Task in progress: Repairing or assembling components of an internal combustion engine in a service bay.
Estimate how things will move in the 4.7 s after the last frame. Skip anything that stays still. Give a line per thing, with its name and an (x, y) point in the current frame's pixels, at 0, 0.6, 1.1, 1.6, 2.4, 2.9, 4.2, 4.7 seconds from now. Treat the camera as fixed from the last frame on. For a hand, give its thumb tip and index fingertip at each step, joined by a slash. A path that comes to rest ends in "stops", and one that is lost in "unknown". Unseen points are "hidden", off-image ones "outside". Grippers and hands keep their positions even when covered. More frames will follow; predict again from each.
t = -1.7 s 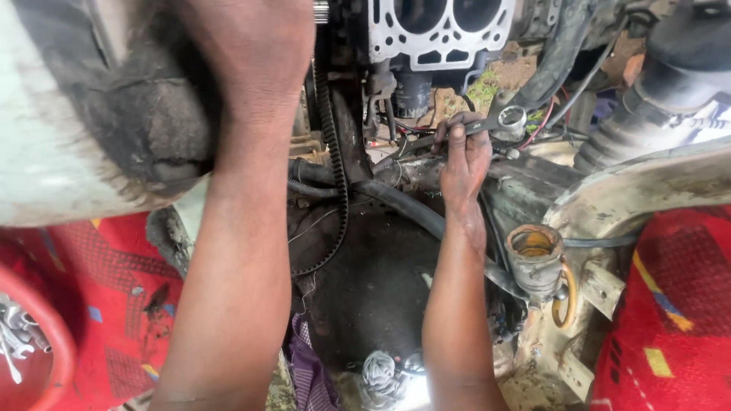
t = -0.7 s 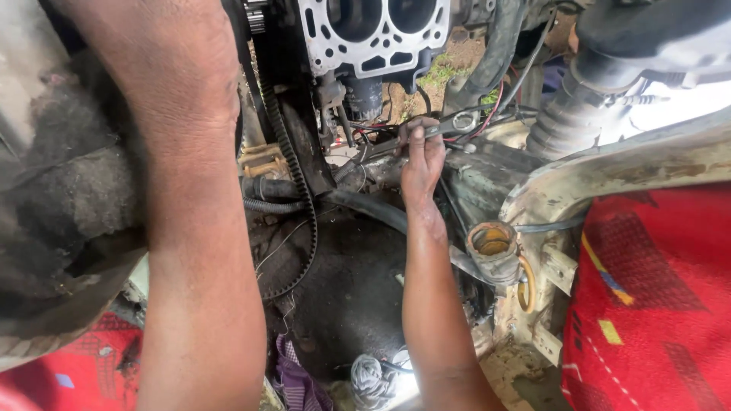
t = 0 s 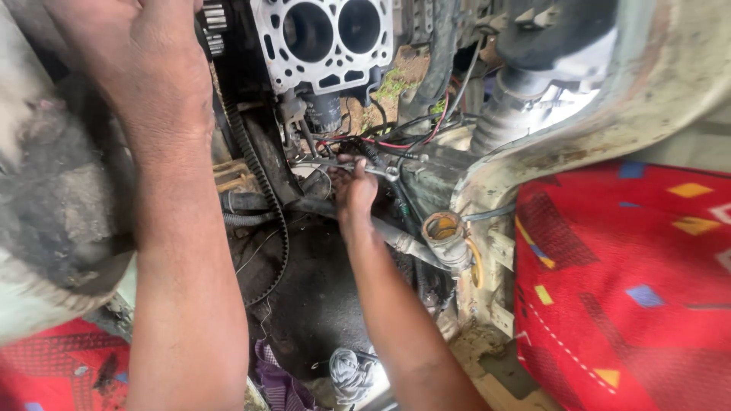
silver combination wrench: (354, 168) (348, 167) (349, 143) (360, 156) (350, 137) (356, 166) (350, 147) (359, 153)
left hand: outside/(163, 5) outside outside outside outside outside outside outside
right hand: (366, 160)/(353, 157) (360, 153)/(351, 151) (353, 130)/(346, 132) (370, 145)/(366, 143) (355, 129)/(350, 127) (369, 159)/(366, 156) (353, 132)/(347, 138) (366, 149)/(367, 148)

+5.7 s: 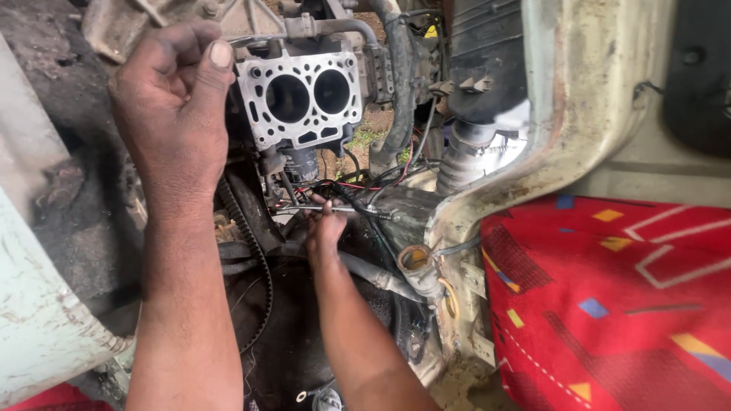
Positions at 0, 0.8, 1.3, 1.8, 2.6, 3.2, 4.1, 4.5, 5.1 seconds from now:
silver combination wrench: (329, 209) (320, 199) (326, 193) (323, 214) (316, 195) (324, 197) (321, 189) (323, 187) (325, 204)
left hand: (224, 43)/(215, 36) (229, 74)/(226, 61) (220, 64)/(212, 53) (207, 62)/(198, 45) (219, 77)/(222, 65) (212, 66)/(204, 57) (214, 66)/(208, 51) (216, 63)/(208, 47) (220, 65)/(207, 49)
right hand: (332, 203)/(335, 200) (320, 191)/(324, 186) (324, 187)/(326, 182) (321, 205)/(325, 203) (318, 188)/(317, 188) (325, 189)/(327, 185) (314, 181)/(310, 185) (322, 180)/(315, 184) (320, 198)/(323, 195)

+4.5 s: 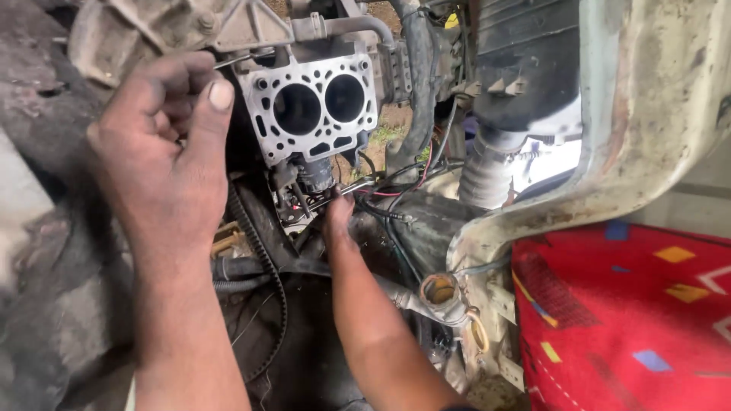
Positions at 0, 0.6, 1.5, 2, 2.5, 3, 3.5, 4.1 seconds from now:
silver combination wrench: (338, 193) (341, 213) (339, 196) (339, 221) (339, 212) (345, 191) (341, 214) (337, 219)
left hand: (220, 87)/(209, 67) (225, 88)/(208, 69) (208, 86)/(194, 69) (192, 95)/(187, 88) (202, 87)/(201, 84) (209, 85)/(193, 68) (185, 76)/(173, 56) (182, 72)/(166, 51)
right hand: (337, 186)/(330, 190) (336, 208)/(339, 204) (349, 185)/(340, 182) (348, 212)/(343, 211) (339, 203)/(336, 200) (342, 186)/(338, 183) (346, 206)/(344, 206) (338, 212)/(337, 210)

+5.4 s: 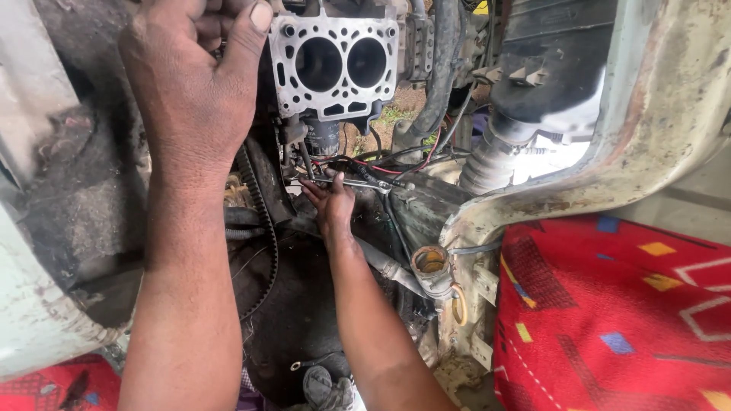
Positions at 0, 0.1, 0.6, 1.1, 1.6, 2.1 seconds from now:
silver combination wrench: (343, 183) (346, 180) (342, 178) (375, 195) (424, 100) (381, 246)
left hand: (255, 16)/(252, 14) (254, 14)/(250, 15) (269, 5)/(238, 55) (348, 85)/(343, 91) (471, 291)/(452, 282) (371, 236)/(366, 222)
right hand: (344, 172)/(328, 171) (342, 169)/(327, 169) (346, 162)/(341, 165) (364, 196)/(362, 190) (394, 114)/(389, 115) (370, 218)/(365, 212)

